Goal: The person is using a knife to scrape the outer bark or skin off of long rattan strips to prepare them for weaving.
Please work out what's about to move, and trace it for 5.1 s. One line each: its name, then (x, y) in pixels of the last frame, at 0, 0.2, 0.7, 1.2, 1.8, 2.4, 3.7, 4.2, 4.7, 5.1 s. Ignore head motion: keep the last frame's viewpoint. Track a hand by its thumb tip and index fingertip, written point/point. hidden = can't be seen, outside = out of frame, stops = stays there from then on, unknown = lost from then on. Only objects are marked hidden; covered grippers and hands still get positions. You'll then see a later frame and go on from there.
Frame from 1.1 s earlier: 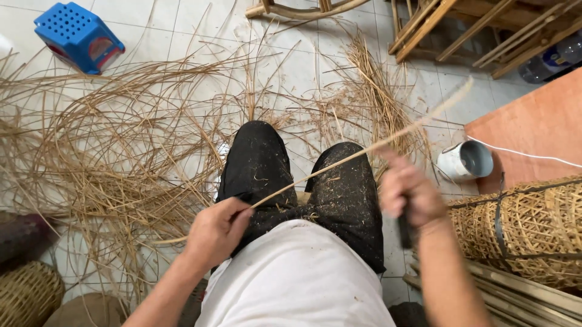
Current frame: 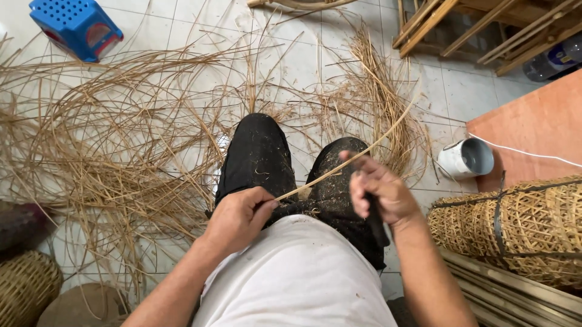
knife with black handle: (366, 193) (307, 195) (425, 192) (335, 136) (333, 193) (327, 215) (336, 218) (317, 226) (392, 198) (390, 184)
long thin rattan strip: (320, 179) (329, 178) (215, 166) (312, 131) (287, 181) (349, 167) (300, 211) (310, 217) (290, 219) (291, 220)
left hand: (273, 204)/(274, 201) (290, 204)/(289, 202) (204, 206)/(212, 202) (323, 167)/(321, 162) (268, 172)/(269, 158) (300, 198)/(304, 200) (270, 238)/(283, 224) (289, 234)/(286, 237) (249, 242)/(252, 242) (269, 230)/(273, 221)
right hand: (360, 180)/(344, 156) (322, 213)/(306, 189) (423, 148)/(409, 135) (327, 169)/(325, 155) (337, 215)/(338, 209) (333, 234)/(317, 191) (337, 241)/(328, 224) (324, 246)/(302, 215) (393, 202)/(378, 162) (375, 203)/(374, 180)

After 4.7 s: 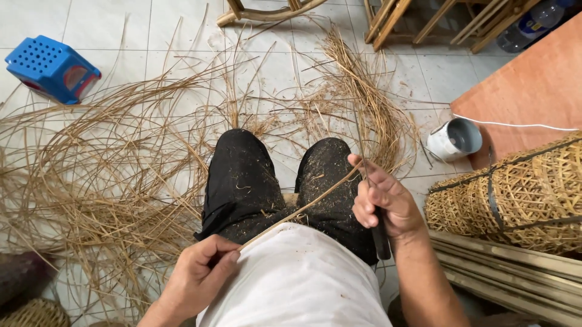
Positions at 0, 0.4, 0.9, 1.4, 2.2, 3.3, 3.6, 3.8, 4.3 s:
knife with black handle: (369, 191) (365, 178) (376, 183) (364, 187) (350, 205) (311, 213) (373, 186) (408, 163) (322, 212)
long thin rattan strip: (273, 226) (274, 228) (271, 221) (284, 195) (281, 219) (286, 213) (294, 208) (304, 202) (304, 203)
left hand: (237, 255)/(240, 254) (253, 241)/(256, 231) (249, 233)/(247, 228) (265, 223)/(265, 217) (242, 252)/(244, 245) (266, 230)/(269, 228) (260, 224)/(259, 221) (252, 229)/(254, 225) (271, 231)/(270, 229)
right hand: (369, 195)/(352, 157) (352, 198)/(349, 176) (371, 198)/(363, 174) (358, 213)/(353, 192) (346, 209)/(329, 178) (316, 229)/(301, 188) (373, 198)/(367, 170) (404, 182)/(399, 153) (325, 223)/(310, 192)

